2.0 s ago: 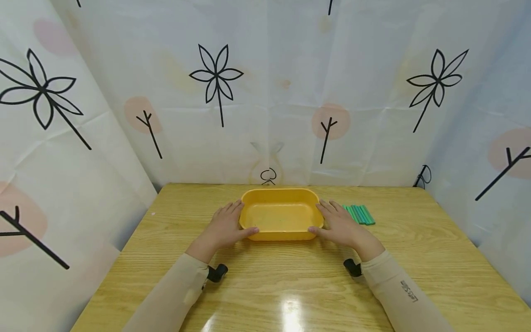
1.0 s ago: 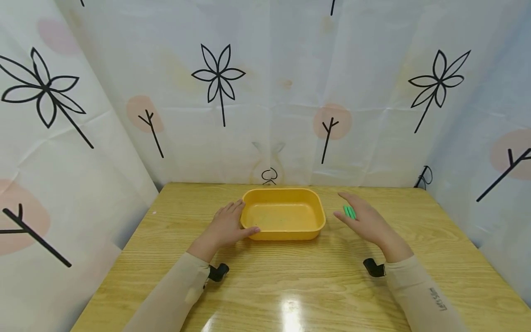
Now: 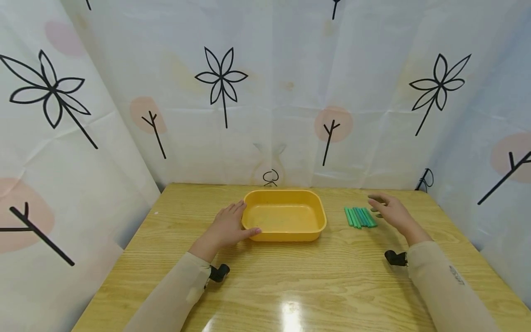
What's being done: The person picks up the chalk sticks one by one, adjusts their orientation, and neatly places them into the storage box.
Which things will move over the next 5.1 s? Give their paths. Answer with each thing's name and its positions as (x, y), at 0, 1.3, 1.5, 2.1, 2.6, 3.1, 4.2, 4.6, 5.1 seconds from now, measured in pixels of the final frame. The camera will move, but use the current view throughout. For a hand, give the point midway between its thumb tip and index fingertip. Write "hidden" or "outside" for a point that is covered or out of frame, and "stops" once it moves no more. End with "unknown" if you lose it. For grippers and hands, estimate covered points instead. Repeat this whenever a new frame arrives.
green chalk stick: (371, 217) (371, 217) (372, 217) (378, 220) (381, 219) (377, 208) (338, 192) (319, 192) (301, 196)
right hand: (368, 198) (368, 211) (369, 213) (374, 217) (378, 215) (374, 204) (335, 187) (318, 187) (300, 191)

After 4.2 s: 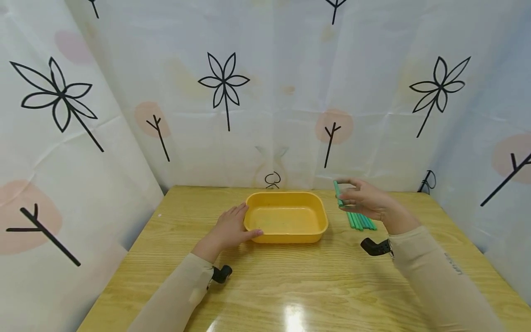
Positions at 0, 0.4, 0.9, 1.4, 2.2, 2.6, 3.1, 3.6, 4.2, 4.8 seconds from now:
green chalk stick: (339, 193) (320, 193) (303, 197) (289, 204) (276, 218) (272, 221) (256, 221) stops
right hand: (337, 188) (320, 188) (301, 192) (288, 200) (274, 215) (270, 218) (270, 218) (277, 216) (294, 208) (317, 202)

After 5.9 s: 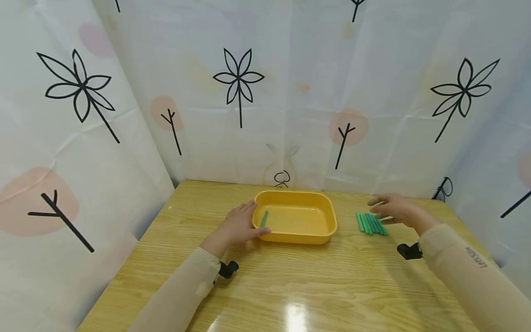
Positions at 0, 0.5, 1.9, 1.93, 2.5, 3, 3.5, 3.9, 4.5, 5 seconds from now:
green chalk stick: (382, 226) (382, 226) (385, 226) (385, 226) (389, 235) (384, 225) (372, 208) (355, 201) (321, 196) (297, 202)
right hand: (369, 207) (377, 208) (380, 224) (381, 224) (387, 229) (381, 219) (368, 204) (351, 194) (318, 190) (294, 195)

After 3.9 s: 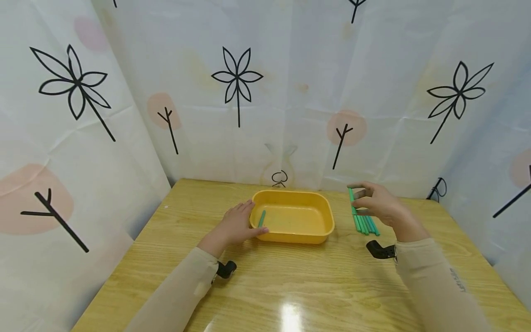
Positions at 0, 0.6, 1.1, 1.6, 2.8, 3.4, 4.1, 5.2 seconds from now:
green chalk stick: (353, 201) (319, 196) (295, 201) (281, 207) (266, 219) stops
right hand: (349, 194) (316, 190) (292, 195) (279, 202) (272, 214) (279, 208) (303, 201) (353, 202)

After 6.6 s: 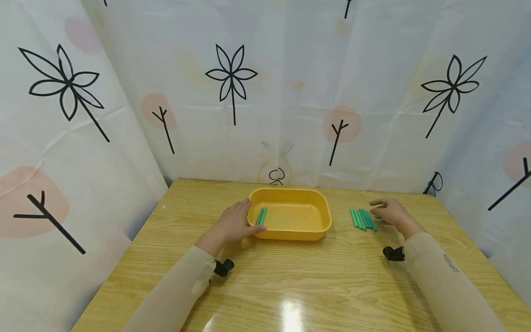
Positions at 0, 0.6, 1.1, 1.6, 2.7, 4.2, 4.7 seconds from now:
green chalk stick: (371, 220) (371, 220) (370, 220) (375, 225) (374, 216) (316, 190) (294, 197)
right hand: (371, 208) (371, 213) (371, 217) (373, 222) (370, 211) (311, 183) (290, 192)

